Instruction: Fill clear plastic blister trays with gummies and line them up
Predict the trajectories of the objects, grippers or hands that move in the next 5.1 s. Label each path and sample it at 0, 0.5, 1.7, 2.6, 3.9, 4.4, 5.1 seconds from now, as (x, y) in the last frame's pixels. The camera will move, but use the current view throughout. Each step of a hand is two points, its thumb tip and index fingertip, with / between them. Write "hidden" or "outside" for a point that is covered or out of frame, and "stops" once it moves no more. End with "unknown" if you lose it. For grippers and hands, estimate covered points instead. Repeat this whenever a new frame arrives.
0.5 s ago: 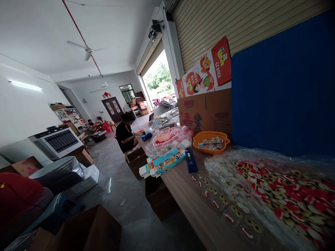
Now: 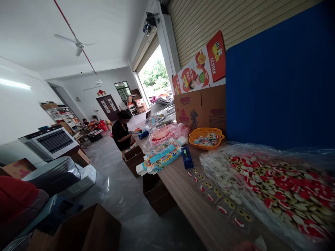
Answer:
clear blister tray: hidden outside (262, 223) (284, 215) (309, 247) outside outside
yellow eyes gummy: hidden outside (260, 213) (281, 207) (309, 237) outside outside
red and white mouth gummy: hidden hidden hidden (299, 219) outside outside outside

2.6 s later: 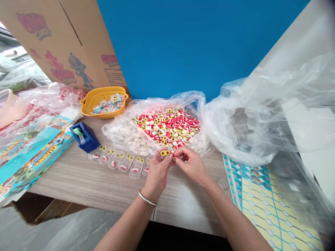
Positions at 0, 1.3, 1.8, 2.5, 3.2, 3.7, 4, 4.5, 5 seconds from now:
clear blister tray: (166, 158) (176, 169) (184, 169) (197, 173) (209, 195) (194, 191) (164, 173) (160, 165) (158, 167)
yellow eyes gummy: (164, 153) (176, 161) (185, 165) (198, 166) (183, 168) (172, 169) (166, 170) (161, 163) (160, 163)
red and white mouth gummy: (173, 154) (181, 170) (194, 173) (210, 177) (227, 199) (184, 187) (165, 181) (166, 178) (166, 174)
clear blister lid: hidden hidden hidden hidden (210, 192) (195, 188) (164, 173) (160, 164) (158, 167)
left hand: (174, 154)/(168, 150) (175, 158)/(178, 157) (192, 168)/(189, 164) (208, 166)/(203, 163) (213, 167)/(227, 184) (208, 196)/(204, 185) (168, 189)/(167, 178) (164, 180)/(168, 174) (197, 193)/(195, 183)
right hand: (174, 158)/(175, 158) (184, 171)/(180, 170) (190, 195)/(186, 184) (247, 144)/(242, 144) (222, 188)/(214, 188) (201, 186)/(197, 181) (170, 171)/(167, 170) (170, 172)/(168, 170) (226, 195)/(224, 198)

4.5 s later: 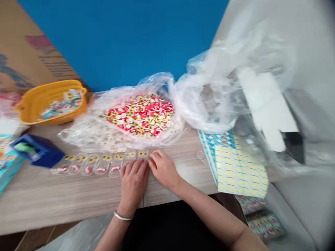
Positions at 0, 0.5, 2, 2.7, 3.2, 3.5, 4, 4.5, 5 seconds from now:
clear blister tray: (202, 157) (199, 159) (158, 152) (158, 150) (155, 151) (152, 152) (156, 152) (161, 155) (163, 159)
yellow eyes gummy: hidden hidden hidden hidden (153, 142) (151, 143) (154, 145) (161, 148) (165, 151)
red and white mouth gummy: hidden hidden hidden hidden hidden hidden (161, 143) (160, 159) (165, 164)
left hand: (148, 169)/(151, 163) (178, 170)/(176, 162) (149, 139)/(158, 139) (155, 140)/(158, 138) (151, 136)/(153, 137) (151, 138)/(151, 138) (152, 140)/(155, 139) (159, 146)/(163, 145) (163, 149)/(166, 146)
right hand: (152, 160)/(150, 159) (204, 164)/(203, 167) (156, 139)/(155, 140) (162, 130)/(159, 129) (157, 131)/(154, 133) (157, 128)/(154, 131) (162, 141)/(159, 142) (166, 160)/(159, 161) (207, 127)/(202, 125)

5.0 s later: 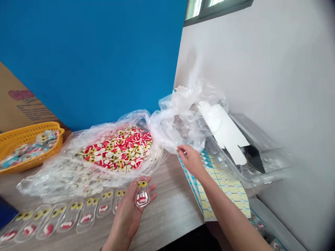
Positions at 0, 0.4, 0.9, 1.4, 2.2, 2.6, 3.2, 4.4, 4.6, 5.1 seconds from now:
clear blister tray: (142, 193) (143, 194) (155, 198) (152, 204) (145, 206) (137, 194) (135, 189) hidden hidden hidden
yellow eyes gummy: (142, 184) (144, 185) (156, 188) (151, 192) (145, 197) (137, 190) (135, 185) hidden hidden hidden
red and white mouth gummy: (142, 200) (144, 200) (154, 205) (149, 213) hidden hidden hidden hidden hidden hidden
clear blister lid: hidden hidden (165, 178) (153, 202) (145, 205) (137, 193) (135, 188) hidden hidden hidden
left hand: (139, 182)/(143, 178) (142, 184)/(145, 180) (144, 181)/(157, 181) (154, 198)/(154, 187) (142, 207)/(139, 200) (138, 216)/(140, 205) (140, 206)/(140, 199) (133, 179)/(136, 178) (130, 180)/(134, 179) (122, 180)/(137, 180)
right hand: (179, 152)/(176, 151) (189, 136)/(188, 135) (172, 178)/(168, 177) (164, 201)/(157, 199) (143, 202)/(144, 193) (140, 192)/(136, 187) (141, 189)/(141, 186) (141, 152)/(141, 152) (141, 153)/(141, 152) (136, 180)/(132, 186)

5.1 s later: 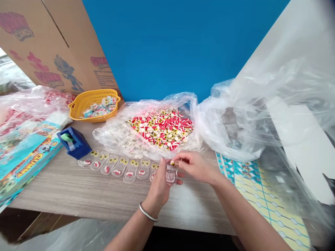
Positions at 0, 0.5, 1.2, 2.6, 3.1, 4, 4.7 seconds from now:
clear blister tray: (171, 173) (181, 180) (179, 178) (181, 179) (190, 181) (188, 180) (204, 180)
yellow eyes gummy: (173, 163) (181, 171) (179, 169) (181, 171) (190, 173) (188, 173) (203, 172)
red and white mouth gummy: hidden hidden hidden (179, 182) (186, 185) (183, 185) (200, 185)
left hand: (166, 157)/(176, 162) (180, 167)/(183, 168) (179, 166)/(180, 165) (177, 167)/(184, 168) (184, 172)/(189, 170) (183, 171)/(186, 170) (206, 174)/(201, 169)
right hand: (178, 162)/(173, 165) (184, 168)/(182, 170) (186, 165)/(180, 163) (186, 186)/(182, 186) (212, 186)/(208, 182) (236, 138)/(233, 138) (244, 154)/(240, 157)

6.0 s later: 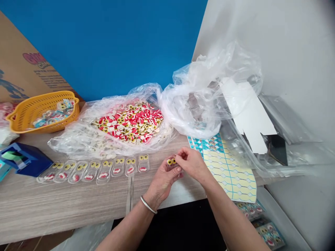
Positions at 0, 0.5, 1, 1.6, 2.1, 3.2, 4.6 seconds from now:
clear blister tray: (173, 165) (172, 172) (164, 170) (154, 157) stops
yellow eyes gummy: (171, 162) (169, 165) (162, 164) (153, 155) (158, 152) hidden hidden
clear blister lid: (173, 162) (173, 173) (164, 171) (154, 157) stops
clear blister tray: hidden hidden hidden hidden (213, 161) (137, 147) (139, 145)
left hand: (182, 167)/(177, 159) (173, 167)/(176, 162) (168, 170)/(168, 161) (154, 170)/(158, 165) (163, 171)/(165, 164) (134, 137)/(137, 139) (138, 136)/(140, 136)
right hand: (177, 157)/(179, 160) (175, 161)/(172, 164) (167, 167)/(166, 162) (159, 155)/(158, 153) (210, 159)/(210, 156) (151, 128)/(149, 128) (142, 137)/(141, 140)

